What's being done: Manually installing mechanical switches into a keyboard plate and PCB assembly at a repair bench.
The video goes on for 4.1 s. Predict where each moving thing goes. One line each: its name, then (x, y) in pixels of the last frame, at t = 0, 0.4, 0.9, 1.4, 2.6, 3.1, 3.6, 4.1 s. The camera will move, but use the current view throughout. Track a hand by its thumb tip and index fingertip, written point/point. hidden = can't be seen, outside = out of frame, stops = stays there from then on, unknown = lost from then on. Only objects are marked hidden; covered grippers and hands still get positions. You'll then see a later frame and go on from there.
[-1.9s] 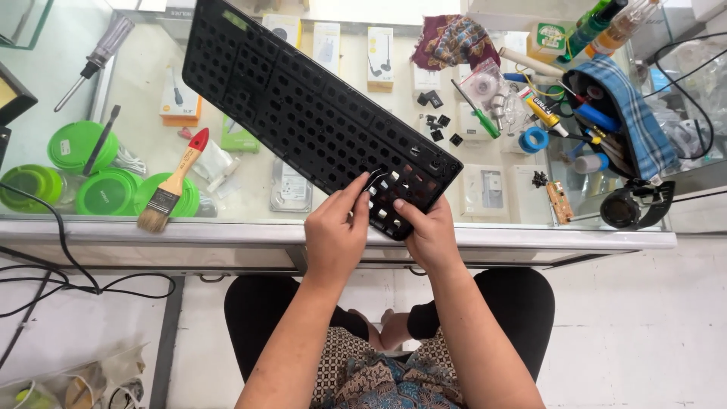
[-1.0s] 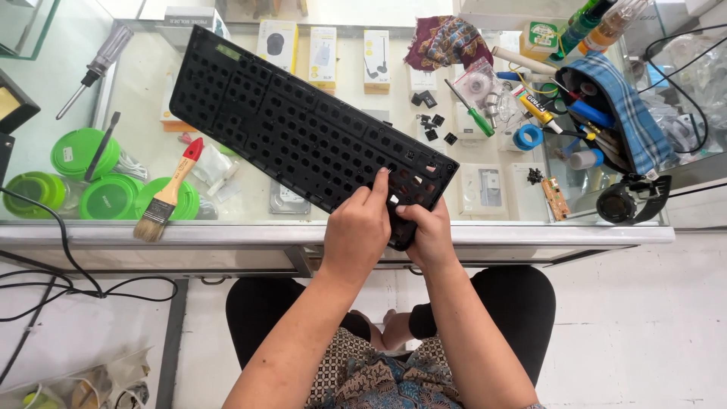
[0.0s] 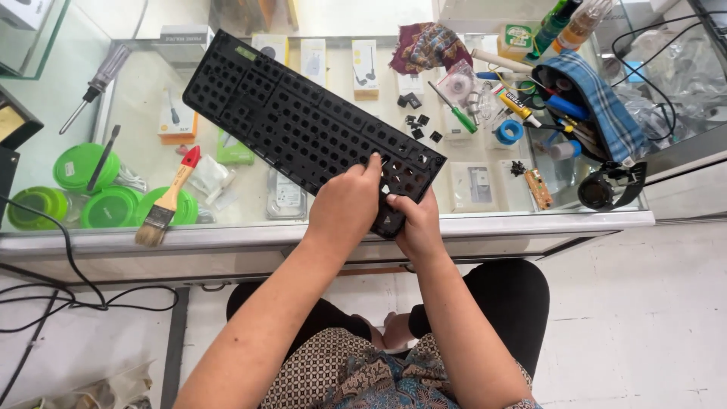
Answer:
black keyboard frame: (309, 130) (306, 130) (296, 121) (296, 121) stops
curved metal tweezers: hidden (361, 167) (327, 186) (327, 188) (359, 180) (353, 183) hidden hidden
left hand: (369, 183)/(374, 157) (356, 177)/(356, 154) (324, 194)/(328, 181) (325, 195)/(327, 180) (350, 198)/(357, 175) (346, 198)/(349, 174) (346, 201)/(355, 172) (350, 201)/(357, 173)

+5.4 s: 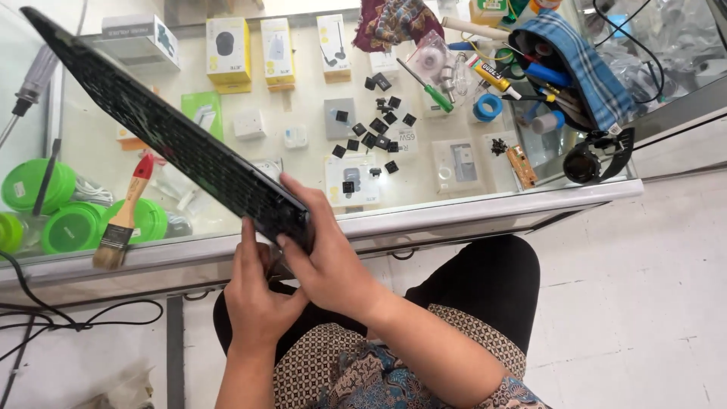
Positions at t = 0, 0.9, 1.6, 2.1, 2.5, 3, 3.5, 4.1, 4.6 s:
black keyboard frame: (176, 142) (237, 135) (225, 127) (225, 126) (232, 127) (232, 119) (235, 125) (229, 125) (235, 125)
curved metal tweezers: hidden (267, 222) (288, 189) (300, 184) (293, 187) (285, 192) (276, 196) (285, 191) (287, 192)
left hand: (304, 262)/(245, 224) (264, 231)/(268, 210) (288, 193)/(288, 180) (294, 200)/(297, 180) (299, 199)/(301, 176) (300, 193)/(301, 173) (276, 202)/(274, 184) (283, 199)/(282, 182) (285, 199)/(286, 186)
right hand: (284, 235)/(286, 178) (332, 179)/(342, 147) (328, 184)/(327, 156) (325, 190)/(324, 162) (330, 194)/(325, 162) (330, 191)/(326, 160) (333, 184)/(325, 162) (324, 186)/(318, 169) (330, 188)/(324, 159)

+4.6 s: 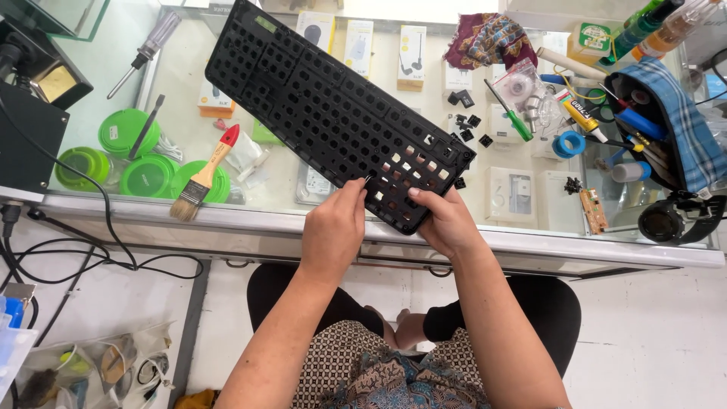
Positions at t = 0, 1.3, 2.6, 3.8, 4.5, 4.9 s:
curved metal tweezers: (365, 186) hidden (373, 223) hidden hidden (401, 219)
left hand: (361, 192)/(365, 180) (367, 202)/(378, 185) (371, 229)/(375, 211) (389, 228)/(400, 214) (393, 223)/(404, 211) (390, 232)/(398, 211)
right hand: (408, 191)/(408, 162) (426, 188)/(411, 171) (407, 182)/(400, 170) (407, 171)/(394, 174) (399, 168)/(391, 174) (413, 168)/(407, 169)

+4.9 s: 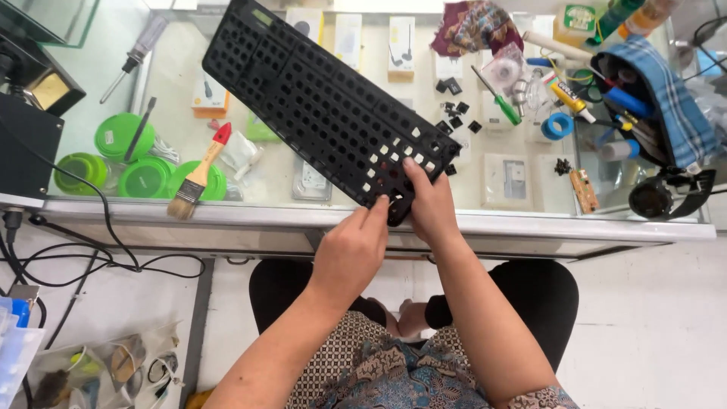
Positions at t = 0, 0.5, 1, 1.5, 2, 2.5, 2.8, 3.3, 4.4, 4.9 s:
black keyboard frame: (326, 105) (326, 115) (311, 99) (310, 95) (311, 93) (308, 93) (303, 85) (298, 87) (307, 86) (318, 87)
curved metal tweezers: (391, 206) (383, 220) (347, 198) (358, 197) (360, 198) (358, 199) (354, 199) (334, 201) (359, 203) (360, 198)
wide black keycap: hidden hidden (421, 214) (433, 239) (438, 246) (438, 258) (485, 178) hidden hidden hidden
left hand: (381, 219)/(388, 198) (406, 230)/(377, 193) (367, 190)/(347, 161) (364, 198)/(353, 166) (368, 193)/(354, 164) (369, 196)/(352, 165) (368, 190)/(350, 160) (352, 184)/(327, 160) (368, 189)/(350, 166) (368, 186)/(354, 164)
right hand: (400, 155)/(396, 157) (407, 155)/(405, 164) (474, 181)/(405, 178) (450, 259)/(425, 192) (450, 269)/(432, 194) (444, 276)/(432, 203) (490, 192)/(502, 153) (413, 176)/(413, 149) (451, 390)/(370, 326) unknown

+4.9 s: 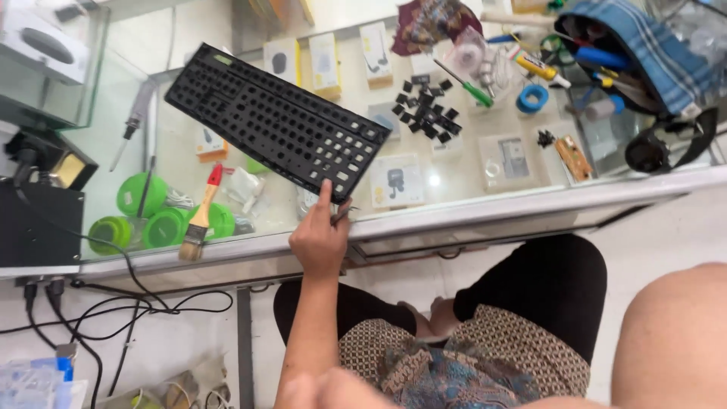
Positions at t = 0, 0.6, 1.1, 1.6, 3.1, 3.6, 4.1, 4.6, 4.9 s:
black keyboard frame: (278, 120) (289, 129) (295, 143) (303, 126) (299, 133) stops
curved metal tweezers: (341, 214) (350, 225) (368, 243) (320, 227) (350, 179) (372, 161) stops
left hand: (347, 201)/(328, 183) (357, 215)/(341, 195) (386, 229)/(365, 208) (330, 214)/(336, 197) (339, 189)/(351, 187) (370, 170)/(367, 151) stops

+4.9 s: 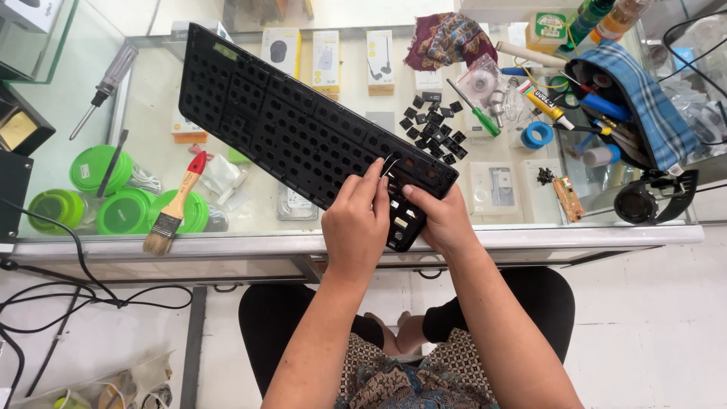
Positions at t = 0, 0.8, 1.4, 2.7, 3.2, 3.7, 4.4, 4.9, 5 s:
left hand: (383, 180)/(383, 161) (382, 181)/(382, 160) (384, 180)/(384, 159) (384, 182)/(385, 155) (378, 187)/(390, 156) (377, 184)/(384, 156) (382, 187)/(395, 157) (385, 175)/(394, 147) (379, 172)/(385, 146)

